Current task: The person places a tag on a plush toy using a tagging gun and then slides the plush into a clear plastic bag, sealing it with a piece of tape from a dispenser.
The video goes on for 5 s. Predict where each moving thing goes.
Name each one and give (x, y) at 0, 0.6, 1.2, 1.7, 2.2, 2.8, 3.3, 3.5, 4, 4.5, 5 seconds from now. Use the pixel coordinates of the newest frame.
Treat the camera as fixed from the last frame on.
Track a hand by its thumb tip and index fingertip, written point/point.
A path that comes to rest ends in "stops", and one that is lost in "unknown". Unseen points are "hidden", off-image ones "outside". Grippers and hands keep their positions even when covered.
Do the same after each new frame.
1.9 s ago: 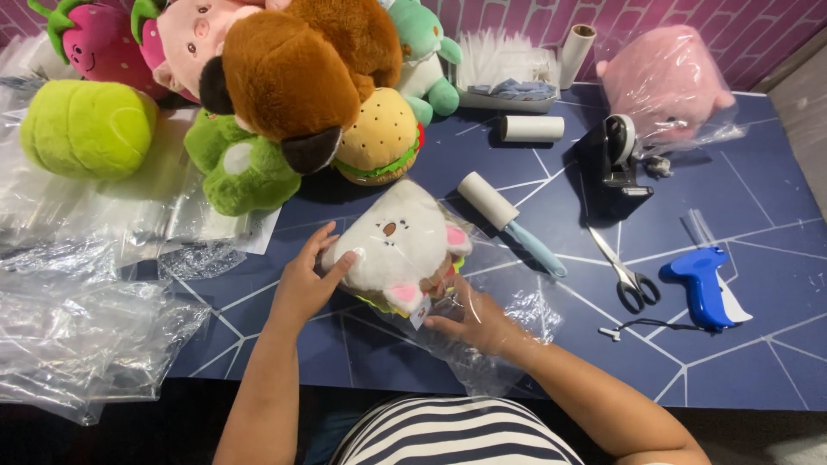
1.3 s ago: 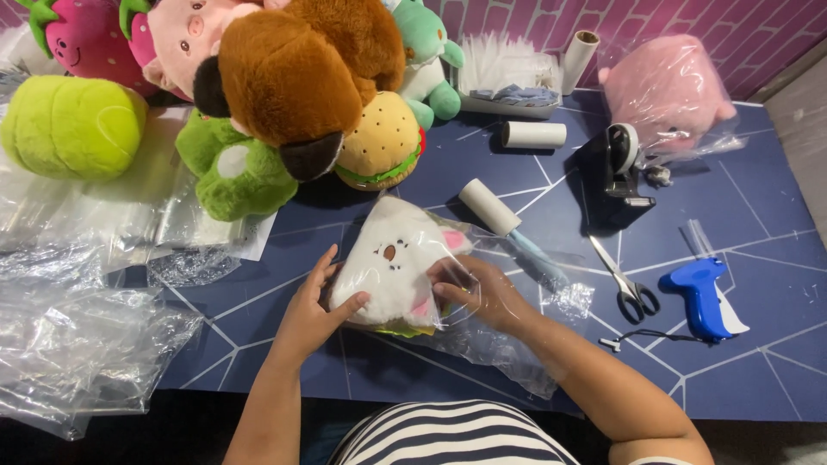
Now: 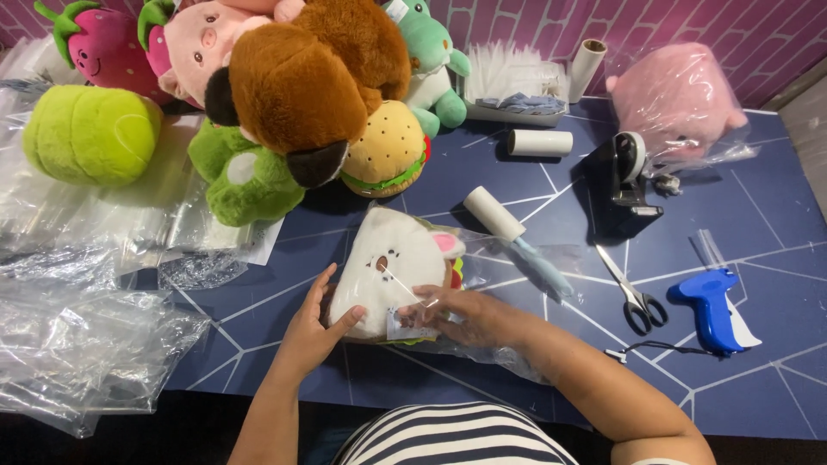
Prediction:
white bear-faced sandwich plush: (394, 278) (398, 298) (417, 311) (452, 284) (453, 294) (461, 265) (484, 263) (483, 262) (484, 261) (465, 254) (468, 253)
clear plastic bag: (446, 288) (441, 287) (453, 291) (459, 246) (463, 248) (467, 232) (488, 239) (487, 238) (487, 223) (471, 222) (473, 223)
left hand: (364, 305)/(332, 264) (371, 312)/(333, 258) (415, 253)/(402, 237) (389, 250)/(366, 191) (397, 211)/(392, 141) (327, 170)/(329, 137) (384, 252)/(368, 145) (414, 217)/(357, 124) (366, 166)/(358, 157) (400, 189)/(387, 141) (402, 169)/(412, 182)
right hand: (427, 328)/(425, 322) (630, 292)/(606, 298) (501, 305)/(507, 270) (527, 237)/(554, 168) (607, 207)/(617, 176) (629, 191)/(669, 164) (620, 188)/(657, 172) (621, 190)/(660, 171) (645, 184)/(691, 169) (604, 192)/(644, 132) (566, 182)/(561, 183)

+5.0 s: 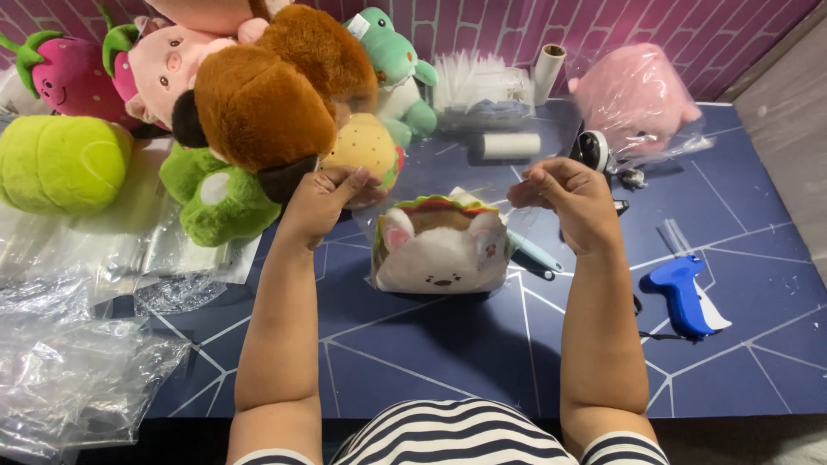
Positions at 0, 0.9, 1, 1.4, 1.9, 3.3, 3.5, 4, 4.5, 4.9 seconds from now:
clear plastic bag: (442, 217) (441, 224) (441, 225) (439, 231) (439, 233) (432, 218) (432, 219) (433, 226) (435, 232) (434, 234)
left hand: (368, 169)/(380, 181) (368, 208)/(359, 165) (368, 207)/(357, 167) (360, 202)/(353, 187) (361, 194)/(357, 189) (349, 172)/(354, 169) (346, 168)/(353, 166) (338, 181)/(313, 165) (366, 213)/(346, 191) (366, 220)/(353, 191)
right hand: (528, 171)/(524, 172) (518, 197)/(527, 157) (519, 196)/(527, 164) (521, 189)/(533, 181) (522, 190)/(527, 184) (539, 158)/(529, 160) (541, 160)/(529, 161) (541, 174)/(541, 169) (524, 192)/(522, 171) (511, 221)/(515, 185)

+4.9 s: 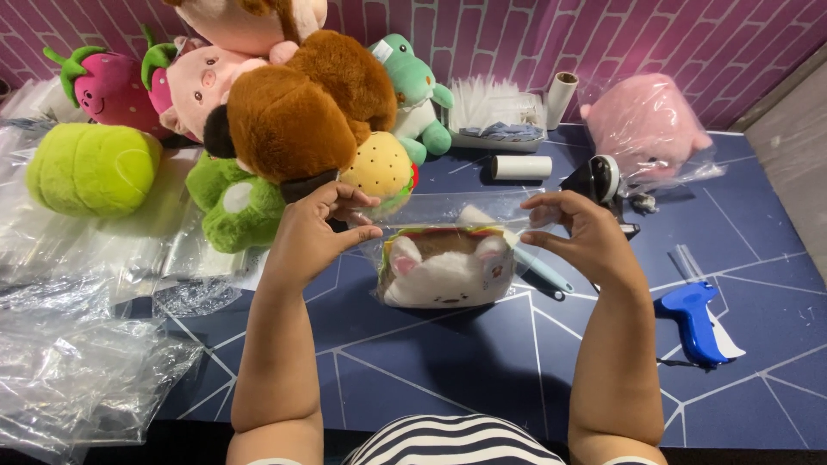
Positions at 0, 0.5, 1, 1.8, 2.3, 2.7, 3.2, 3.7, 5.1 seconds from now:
left hand: (382, 233)/(371, 205) (379, 235)/(372, 206) (378, 234)/(374, 203) (372, 231)/(374, 207) (378, 232)/(372, 219) (369, 211)/(364, 208) (366, 221)/(384, 212) (393, 225)/(395, 216) (385, 227)/(392, 215)
right hand: (523, 240)/(527, 205) (527, 234)/(529, 204) (527, 230)/(534, 201) (529, 224)/(539, 218) (532, 228)/(539, 222) (538, 208)/(534, 206) (545, 210)/(529, 204) (552, 210)/(530, 202) (501, 222)/(503, 218)

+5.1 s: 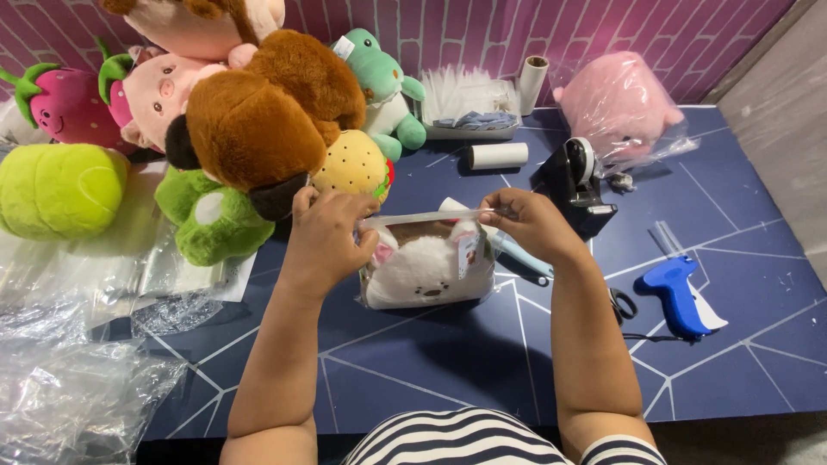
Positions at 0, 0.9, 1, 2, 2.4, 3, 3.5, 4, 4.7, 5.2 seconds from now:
white bear-faced sandwich plush: (428, 265) (418, 273) (418, 273) (416, 283) (419, 283) (419, 285) (418, 283) (413, 284) (418, 322) (420, 331)
clear plastic bag: (428, 258) (418, 266) (418, 265) (416, 274) (420, 274) (420, 276) (419, 274) (414, 275) (423, 321) (424, 329)
piece of clear tape: hidden hidden hidden hidden (599, 170) (605, 183) (603, 222) (611, 235) (457, 237) (395, 298)
left hand: (364, 231)/(369, 218) (415, 229)/(408, 226) (415, 229)/(408, 226) (416, 237)/(408, 233) (417, 240)/(410, 236) (414, 240)/(406, 236) (413, 239)/(405, 233) (414, 242)/(408, 236) (417, 320)/(413, 307) (410, 329)/(404, 323)
right hand: (479, 217)/(482, 212) (467, 230)/(468, 206) (467, 226)/(467, 191) (611, 151)/(614, 159) (594, 169)/(598, 181) (609, 186)/(630, 186) (619, 219)/(640, 218) (605, 242)/(621, 230) (470, 252)/(443, 211) (414, 318)/(359, 289)

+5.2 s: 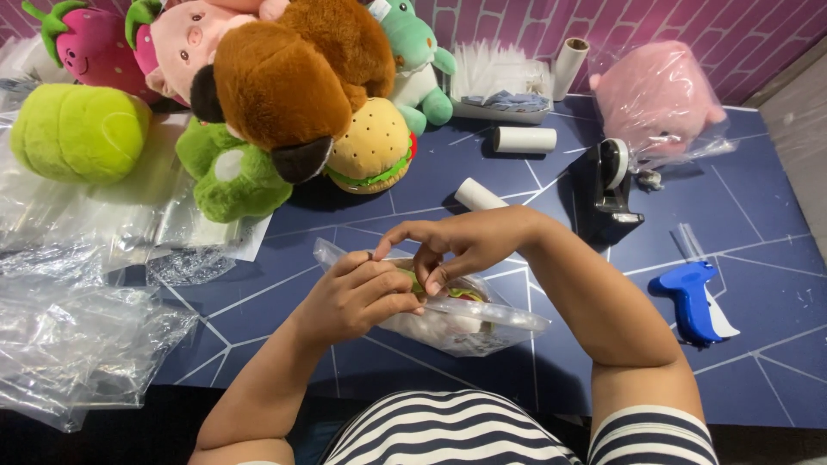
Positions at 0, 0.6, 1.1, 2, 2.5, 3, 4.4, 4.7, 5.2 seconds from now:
white bear-faced sandwich plush: (433, 310) (431, 311) (433, 311) (427, 319) (424, 317) (404, 300) (503, 302) (576, 269) outside
clear plastic bag: (437, 309) (435, 310) (437, 310) (431, 316) (425, 312) (404, 287) (499, 286) (572, 248) outside
piece of clear tape: (411, 275) (418, 289) (417, 289) (418, 295) hidden hidden hidden hidden hidden
left hand: (422, 307)/(417, 301) (409, 300)/(419, 294) (404, 310)/(400, 307) (417, 312)/(409, 309) (417, 290)/(422, 285) (405, 249)/(398, 234) (447, 314)/(433, 279) (514, 288)/(502, 249) (469, 311)/(456, 244)
right hand: (429, 297)/(376, 262) (431, 299)/(390, 276) (425, 293)/(409, 283) (421, 300)/(409, 263) (416, 283)/(411, 257) (440, 249)/(432, 246) (609, 318)/(595, 265) (642, 354)/(607, 300) outside

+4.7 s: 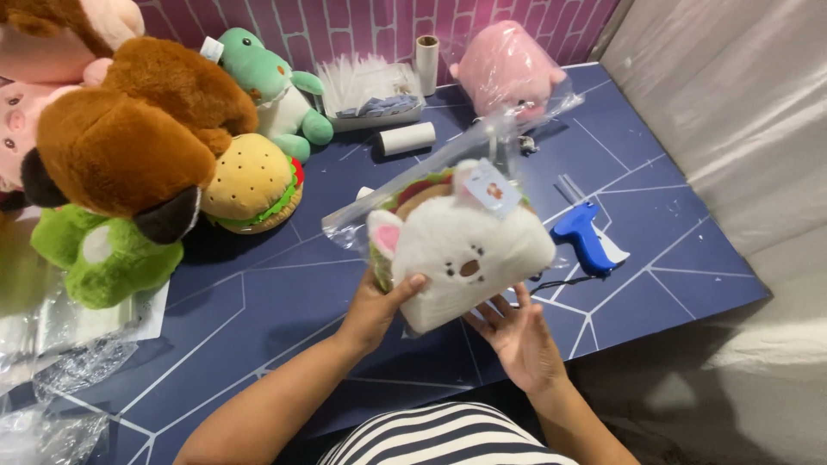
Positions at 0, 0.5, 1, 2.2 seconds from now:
white bear-faced sandwich plush: (459, 248) (707, 78) (640, 38) (547, 89)
clear plastic bag: (450, 230) (707, 71) (637, 29) (546, 87)
left hand: (421, 281)/(406, 248) (392, 316)/(363, 256) (347, 302)/(314, 266) (249, 258)/(229, 256)
right hand: (537, 305)/(508, 265) (685, 123)/(694, 118) (632, 64)/(644, 80) (382, 267)/(371, 262)

